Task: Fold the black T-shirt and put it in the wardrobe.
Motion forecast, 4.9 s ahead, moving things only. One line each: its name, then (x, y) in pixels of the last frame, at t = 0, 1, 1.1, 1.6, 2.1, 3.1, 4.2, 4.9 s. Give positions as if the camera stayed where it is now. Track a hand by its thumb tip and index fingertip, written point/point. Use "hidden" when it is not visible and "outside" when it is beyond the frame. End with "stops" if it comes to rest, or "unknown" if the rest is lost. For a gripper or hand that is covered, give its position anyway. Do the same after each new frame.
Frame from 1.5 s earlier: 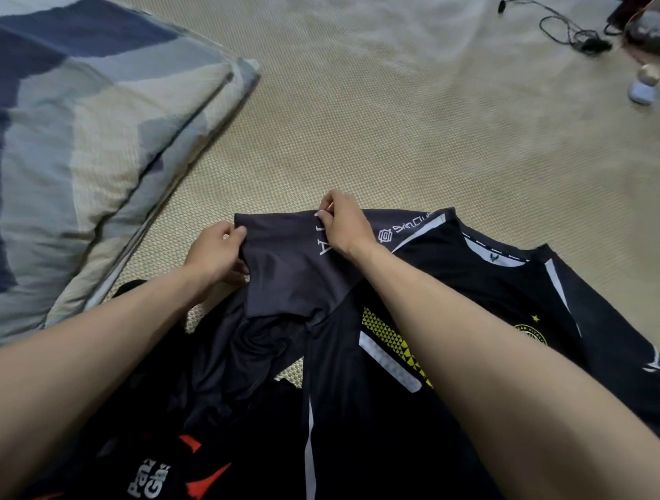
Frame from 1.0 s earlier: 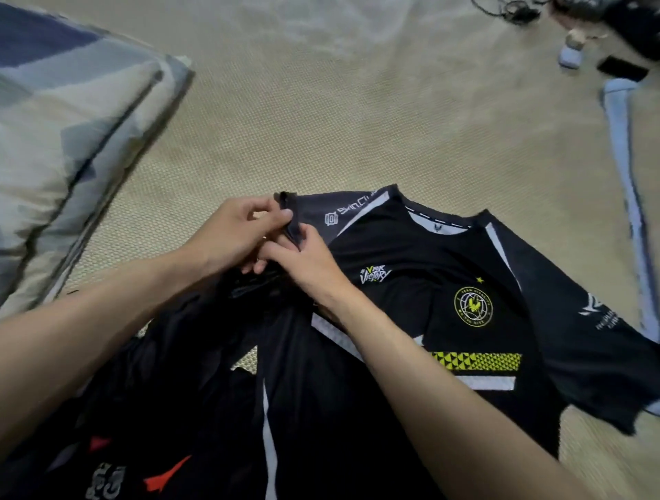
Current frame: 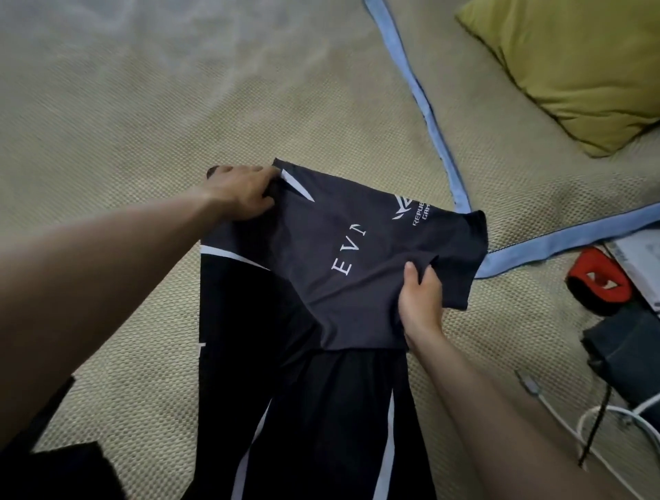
black T-shirt with white stripes and yellow crest: (304, 356) (335, 341) (334, 343) (329, 335) (334, 337) (341, 405) (342, 392) (337, 404)
left hand: (269, 200)/(274, 175) (299, 184)/(295, 157) (301, 197)/(302, 169) (282, 160)/(276, 162) (279, 172)/(271, 156) outside outside outside
right hand: (411, 262)/(408, 261) (469, 249)/(491, 245) (476, 256)/(492, 248) (482, 221)/(482, 229) (482, 237)/(496, 243) outside outside outside

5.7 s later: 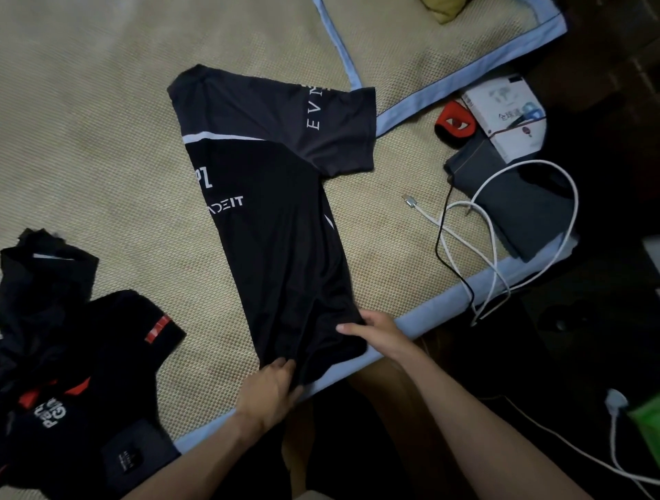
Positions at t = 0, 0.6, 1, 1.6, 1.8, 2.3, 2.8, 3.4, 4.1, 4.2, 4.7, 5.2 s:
black T-shirt with white stripes and yellow crest: (278, 222) (282, 227) (284, 229) (282, 231) (283, 235) (276, 207) (268, 187) (265, 193) (239, 149) (233, 155) (270, 233) (275, 238)
left hand: (303, 381)/(292, 371) (305, 400)/(296, 383) (300, 420)/(293, 400) (267, 363)/(259, 378) (258, 342)/(247, 355) (281, 143)/(270, 114) (313, 133)/(305, 105) (187, 108)/(169, 109) (153, 24)/(148, 17) (165, 99)/(160, 89) (233, 246)/(241, 234) (226, 179)/(222, 173)
right hand: (339, 329)/(337, 318) (337, 349)/(338, 339) (359, 359)/(369, 354) (366, 354)/(381, 353) (332, 281)/(363, 288) (333, 195)/(327, 193) (346, 118)/(355, 122) (295, 99)/(305, 113) (245, 20)/(248, 14) (267, 71)/(271, 63) (316, 204)/(307, 179) (297, 176)/(305, 160)

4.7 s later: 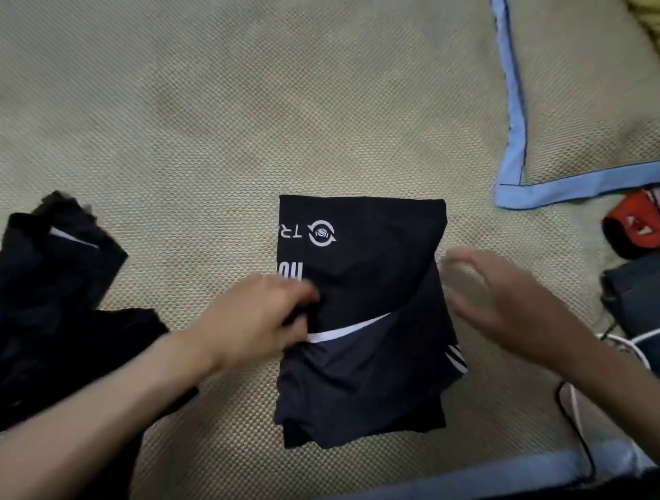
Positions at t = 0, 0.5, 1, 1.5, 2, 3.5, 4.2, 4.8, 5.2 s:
black T-shirt with white stripes and yellow crest: (363, 314) (369, 329) (372, 378) (370, 409) hidden hidden hidden hidden hidden
left hand: (308, 320)/(320, 297) (332, 223)/(329, 213) (359, 444)/(356, 407) (330, 374)/(321, 347) unknown
right hand: (443, 297)/(438, 254) (429, 247)/(449, 231) (384, 433)/(390, 389) (396, 374)/(426, 360) unknown

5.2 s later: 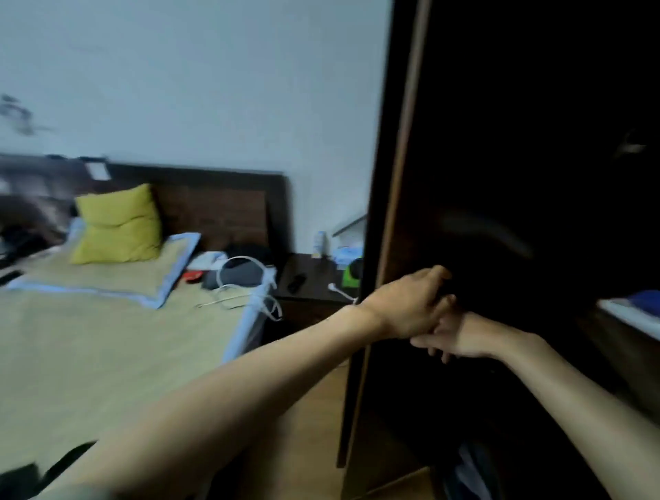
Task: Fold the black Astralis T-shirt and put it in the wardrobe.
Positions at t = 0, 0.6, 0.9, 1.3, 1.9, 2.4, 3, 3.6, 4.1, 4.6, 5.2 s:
left hand: (449, 298)/(443, 279) (79, 340)/(83, 331) outside outside outside outside outside outside outside outside outside
right hand: (414, 344)/(428, 346) (124, 372)/(149, 364) (64, 407)/(89, 395) (62, 407)/(78, 396) (46, 474)/(49, 467) (37, 464)/(36, 458) outside outside outside outside outside

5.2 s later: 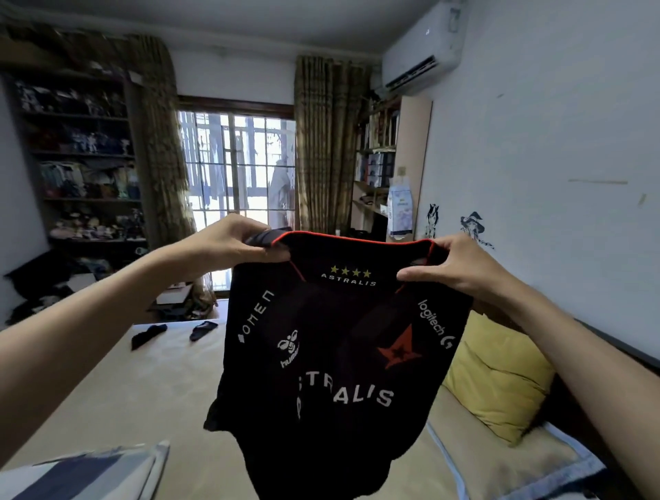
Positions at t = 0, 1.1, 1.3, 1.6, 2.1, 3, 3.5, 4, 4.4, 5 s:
black Astralis T-shirt: (335, 381) (342, 446) (348, 467) outside outside outside outside outside outside outside
left hand: (285, 257)/(285, 257) (295, 295)/(296, 296) (296, 324)/(291, 333) (309, 366)/(313, 372) (320, 444)/(317, 455) (308, 497)/outside (296, 458)/(288, 455) outside outside outside
right hand: (400, 274)/(403, 267) (424, 297)/(427, 308) (437, 340)/(439, 351) (519, 407)/(510, 418) (506, 498)/(493, 493) outside (357, 455)/(368, 466) (414, 493)/(419, 497) outside/(460, 494) outside

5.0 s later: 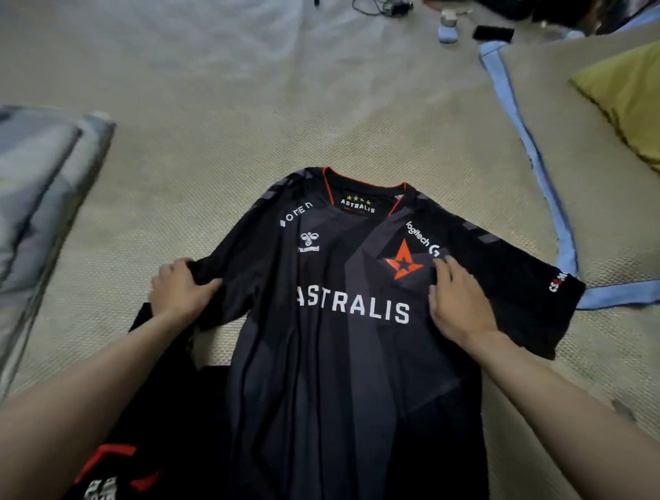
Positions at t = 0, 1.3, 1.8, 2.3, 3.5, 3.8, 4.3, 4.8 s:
black Astralis T-shirt: (356, 350) (359, 352) (354, 362) (347, 376) (338, 399) (342, 398) (332, 358) (368, 350)
left hand: (218, 281)/(191, 266) (126, 221)/(126, 221) (129, 282)/(112, 275) outside/(219, 495) outside outside (158, 253)/(144, 250) (332, 200)/(330, 194)
right hand: (434, 292)/(440, 266) (285, 327)/(289, 298) (300, 347)/(306, 319) outside outside outside (334, 295)/(337, 288) (285, 222)/(301, 210)

